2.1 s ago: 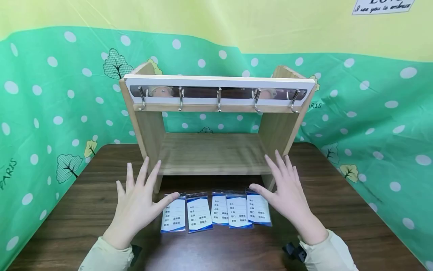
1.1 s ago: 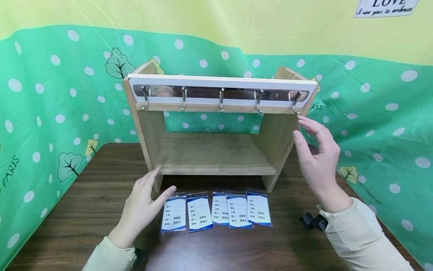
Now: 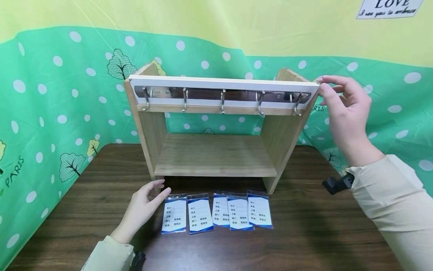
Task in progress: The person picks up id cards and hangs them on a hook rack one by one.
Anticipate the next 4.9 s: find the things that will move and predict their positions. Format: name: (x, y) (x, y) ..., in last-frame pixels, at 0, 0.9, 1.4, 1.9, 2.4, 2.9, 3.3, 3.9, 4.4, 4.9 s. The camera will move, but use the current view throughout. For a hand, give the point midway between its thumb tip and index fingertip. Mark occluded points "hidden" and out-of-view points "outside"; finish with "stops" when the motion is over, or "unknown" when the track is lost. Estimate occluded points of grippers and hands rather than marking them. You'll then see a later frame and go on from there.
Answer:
blue and white ID card: (175, 215) (175, 215) (175, 214) (175, 215) (175, 218) (174, 208) (167, 199) (171, 192) (173, 185) (166, 166)
left hand: (173, 186) (179, 200) (178, 204) (177, 206) (175, 209) (174, 197) (172, 183) (178, 174) (179, 167) (167, 146)
right hand: (331, 80) (322, 81) stops

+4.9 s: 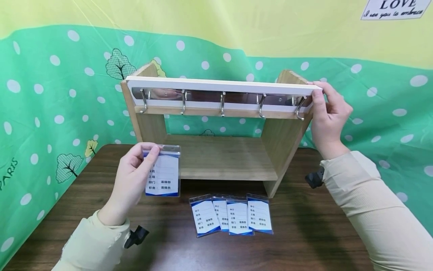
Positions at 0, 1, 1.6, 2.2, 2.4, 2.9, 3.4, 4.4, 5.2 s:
blue and white ID card: (162, 172) (146, 136) (146, 135) (145, 135) (143, 137) (148, 134) (144, 132) (152, 132) (149, 130)
left hand: (165, 149) (146, 108) (146, 109) (147, 109) (148, 108) (145, 107) (141, 113) (157, 151) (179, 161)

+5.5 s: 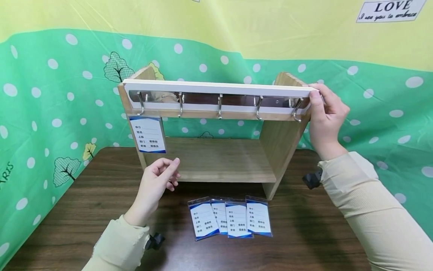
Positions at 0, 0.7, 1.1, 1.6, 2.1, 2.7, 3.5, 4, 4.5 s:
left hand: (184, 166) (197, 174) (208, 181) (214, 185) (214, 191) (214, 201) (206, 202) (204, 211) (202, 214)

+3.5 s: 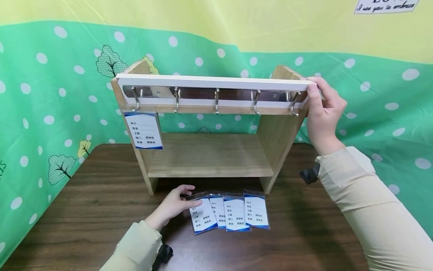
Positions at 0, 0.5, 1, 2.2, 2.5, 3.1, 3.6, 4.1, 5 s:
blue and white ID card: (202, 213) (202, 213) (202, 214) (206, 217) (201, 211) (188, 175) (183, 160) (176, 148) (175, 139)
left hand: (204, 197) (202, 206) (201, 209) (212, 205) (208, 195) (192, 158) (185, 142) (178, 128) (179, 113)

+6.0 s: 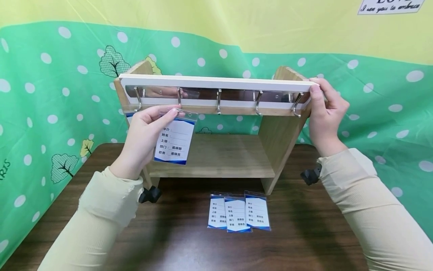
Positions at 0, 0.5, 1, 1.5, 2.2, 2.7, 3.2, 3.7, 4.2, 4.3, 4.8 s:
blue and white ID card: (175, 139) (176, 135) (177, 133) (182, 134) (182, 134) (182, 134) (182, 133) (185, 133) (185, 133) (185, 133) (180, 132)
left hand: (184, 108) (185, 105) (177, 106) (175, 110) (169, 124) (179, 141) (188, 149) (199, 154) (203, 156) (204, 157) (211, 163)

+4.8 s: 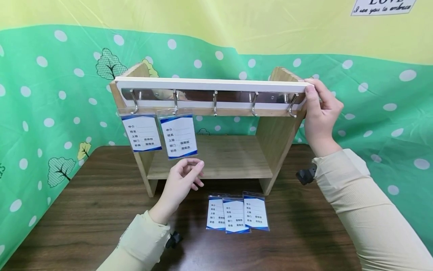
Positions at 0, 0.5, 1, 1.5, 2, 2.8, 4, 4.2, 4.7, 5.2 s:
blue and white ID card: (255, 212) (255, 212) (255, 212) (255, 212) (255, 212) (255, 212) (256, 213) (257, 217) (265, 226) (273, 231)
left hand: (208, 164) (215, 166) (220, 169) (235, 183) (250, 193) (263, 200) (261, 207) (260, 207) (266, 212) (284, 217)

